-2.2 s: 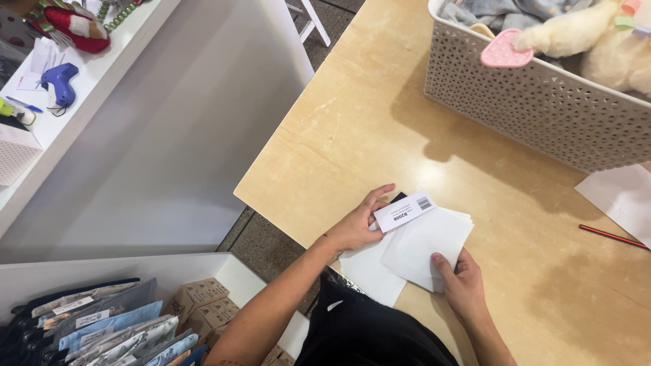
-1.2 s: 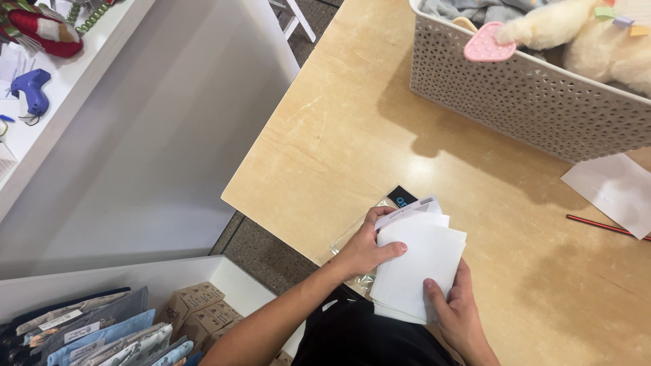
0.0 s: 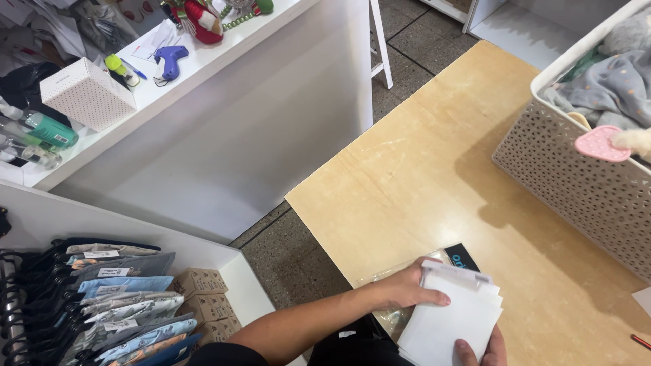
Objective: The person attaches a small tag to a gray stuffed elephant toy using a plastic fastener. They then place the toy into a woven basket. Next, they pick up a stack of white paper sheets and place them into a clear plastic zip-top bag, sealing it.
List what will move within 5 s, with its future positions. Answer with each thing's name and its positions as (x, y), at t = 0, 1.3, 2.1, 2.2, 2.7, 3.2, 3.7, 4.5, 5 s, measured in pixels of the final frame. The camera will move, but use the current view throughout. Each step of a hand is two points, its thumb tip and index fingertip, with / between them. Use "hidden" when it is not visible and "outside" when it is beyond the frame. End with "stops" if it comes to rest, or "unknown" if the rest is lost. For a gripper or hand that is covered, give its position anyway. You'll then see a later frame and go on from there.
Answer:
stack of white paper sheets with barcode label: (450, 320) (440, 336) (453, 343) (452, 340) (497, 343) (498, 358) (466, 348) (452, 347) (463, 344)
clear plastic Ori-Tec bag: (412, 283) (412, 283) (412, 283) (412, 283) (430, 291) (432, 243) (438, 237) (453, 240) (443, 241)
left hand: (447, 301)/(441, 267) (441, 322)/(447, 310) (462, 321)/(459, 314) (459, 307)/(456, 312) (401, 315)/(425, 273) (406, 286)/(408, 273) (419, 281)/(415, 272) (441, 279)/(439, 274) (441, 287)/(442, 282)
right hand: (463, 342)/(489, 315) (465, 342)/(463, 319) (481, 328)/(472, 317) (478, 326)/(468, 315) (513, 337)/(516, 330) (518, 351)/(516, 340) (477, 335)/(470, 324) (452, 323)/(438, 319) (456, 321)/(447, 316)

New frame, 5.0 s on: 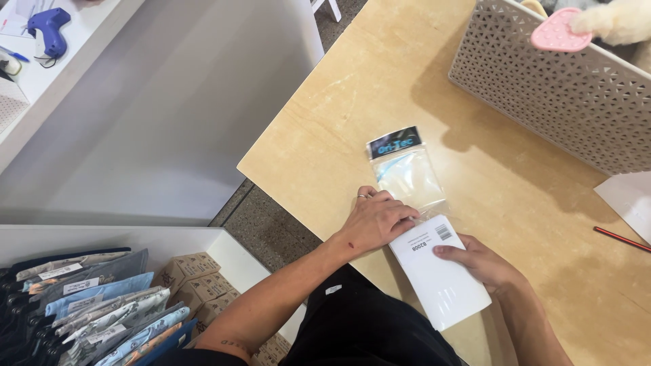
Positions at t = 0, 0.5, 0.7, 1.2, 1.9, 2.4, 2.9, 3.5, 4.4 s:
stack of white paper sheets with barcode label: (440, 271) (440, 287) (441, 286) (438, 289) (436, 290) (436, 290) (434, 292) (432, 279) (408, 233)
clear plastic Ori-Tec bag: (408, 177) (394, 178) (393, 177) (395, 178) (409, 162) (378, 149) (382, 117) (386, 146) (382, 149)
left hand: (413, 222)/(414, 217) (406, 232)/(399, 226) (408, 229)/(402, 223) (407, 231)/(399, 225) (378, 187)/(374, 181) (373, 231)/(374, 207) (346, 151)/(361, 144) (387, 178)/(382, 175) (386, 187)/(382, 183)
right hand: (430, 252)/(423, 248) (425, 269)/(418, 268) (432, 267)/(421, 262) (431, 271)/(421, 268) (435, 272)/(425, 269) (434, 272)/(424, 270) (430, 274)/(420, 273) (433, 262)/(424, 257) (400, 213)/(399, 217)

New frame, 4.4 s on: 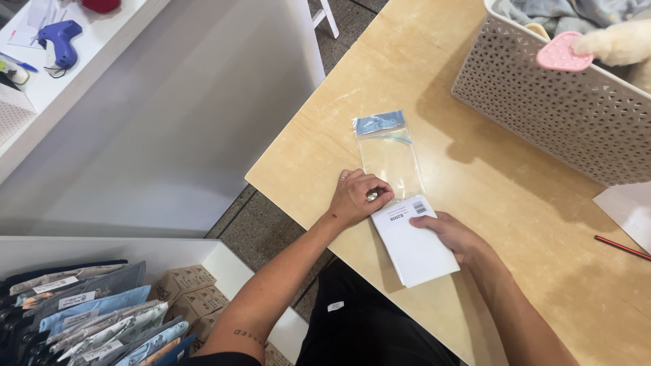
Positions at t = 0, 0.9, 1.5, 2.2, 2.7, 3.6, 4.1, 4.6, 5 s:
stack of white paper sheets with barcode label: (415, 241) (423, 226) (427, 232) (426, 229) (418, 228) (421, 234) (432, 246) (440, 256) (437, 257)
clear plastic Ori-Tec bag: (390, 159) (379, 154) (395, 159) (387, 158) (388, 157) (367, 168) (347, 163) (356, 165) (357, 166)
left hand: (393, 196)/(389, 192) (389, 201)/(389, 194) (398, 199)/(397, 197) (388, 203)/(387, 199) (384, 202)/(382, 199) (404, 202)/(402, 195) (376, 173)/(378, 171) (386, 182)/(385, 183) (388, 186)/(386, 186)
right hand: (407, 222)/(405, 226) (411, 210)/(410, 212) (411, 211)/(407, 216) (416, 210)/(416, 214) (412, 209)/(413, 213) (409, 217)/(411, 221) (426, 228)/(420, 231) (439, 243)/(438, 240) (438, 238)/(437, 233)

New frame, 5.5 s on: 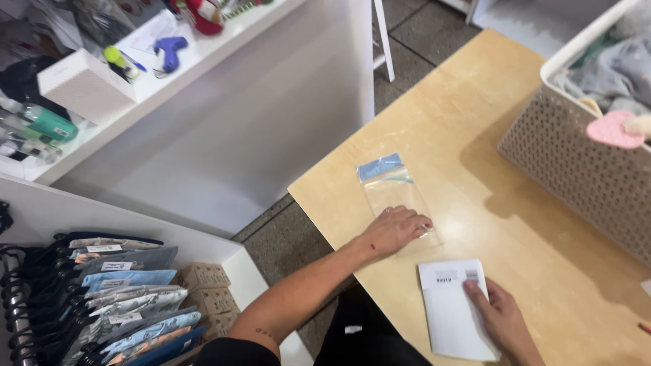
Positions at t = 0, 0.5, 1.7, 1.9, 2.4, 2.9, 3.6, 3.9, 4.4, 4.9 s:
stack of white paper sheets with barcode label: (459, 309) (477, 307) (449, 305) (448, 301) (447, 298) (448, 290) (441, 289) (454, 286) (453, 283) (445, 277)
clear plastic Ori-Tec bag: (398, 201) (410, 213) (408, 216) (402, 215) (398, 215) (396, 217) (396, 216) (394, 215) (396, 212) (391, 211)
left hand: (425, 233)/(430, 227) (421, 253)/(432, 256) (419, 260)/(441, 251) (414, 260)/(432, 251) (405, 263)/(416, 253) (404, 265)/(414, 255) (417, 248)/(431, 235) (418, 255)/(431, 244) (402, 266)/(410, 254) (401, 257)/(409, 254)
right hand: (469, 283)/(461, 288) (483, 277)/(472, 284) (435, 270)/(440, 285) (436, 268)/(437, 280) (435, 265)/(435, 278) (438, 258)/(437, 270) (430, 256)/(430, 269) (439, 253)/(441, 269) (443, 251)/(441, 263) (438, 248)/(436, 256)

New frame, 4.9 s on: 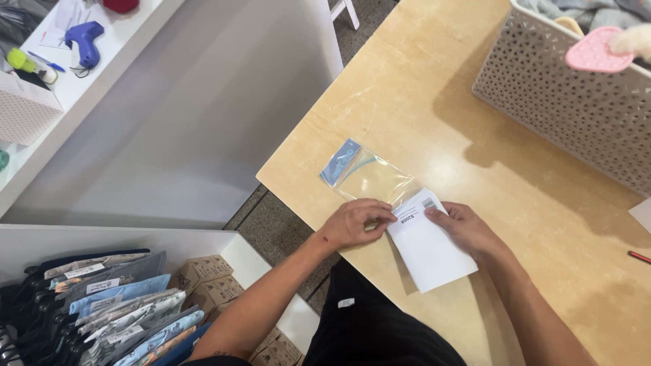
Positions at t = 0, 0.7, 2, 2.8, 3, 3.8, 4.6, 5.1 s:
stack of white paper sheets with barcode label: (431, 240) (416, 241) (409, 255) (406, 254) (405, 254) (408, 241) (411, 240) (405, 245)
clear plastic Ori-Tec bag: (368, 180) (374, 173) (384, 166) (383, 162) (378, 165) (367, 165) stops
left hand: (385, 226)/(393, 222) (380, 220)/(379, 215) (367, 199)/(372, 194) (364, 214)/(377, 206) (366, 215)/(377, 203) (364, 222)/(373, 209) (365, 226)/(366, 215) (362, 224)/(367, 218)
right hand: (421, 211)/(420, 220) (423, 214)/(418, 218) (394, 221)/(393, 234) (391, 224)/(389, 236) (390, 223)/(389, 235) (403, 213)/(403, 222) (400, 213)/(403, 225) (408, 214)/(414, 224)

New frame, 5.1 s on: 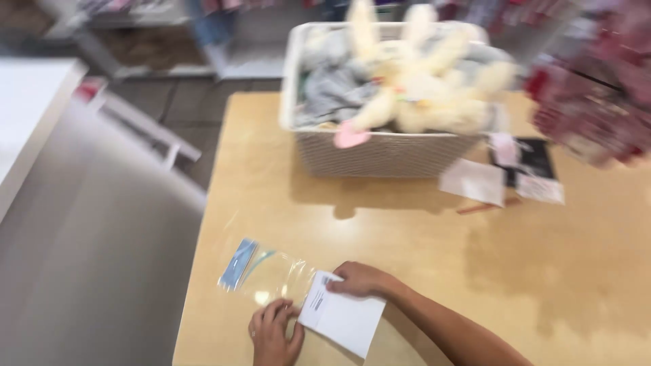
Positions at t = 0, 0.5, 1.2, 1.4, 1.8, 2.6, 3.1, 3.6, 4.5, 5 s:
stack of white paper sheets with barcode label: (343, 313) (345, 315) (345, 315) (353, 317) (351, 313) (349, 314) (350, 315) (349, 321) (332, 322) (327, 312)
clear plastic Ori-Tec bag: (267, 274) (274, 270) (276, 273) (276, 274) (275, 273) (275, 273) (289, 262) (286, 259) (274, 261) (266, 263)
left hand: (300, 324)/(300, 315) (299, 314)/(299, 310) (305, 317)/(298, 305) (302, 320)/(296, 306) (295, 309)/(294, 307) (293, 304)/(293, 302) (299, 304)/(304, 305) (296, 306)/(302, 294) (286, 308)/(294, 293) (287, 311)/(295, 292)
right hand: (327, 287)/(337, 291) (335, 287)/(343, 292) (325, 293)/(338, 306) (330, 293)/(340, 304) (334, 294)/(334, 309) (333, 294)/(334, 310) (335, 296)/(334, 312) (332, 299)/(333, 313) (308, 300)/(318, 311) (301, 291)/(310, 302)

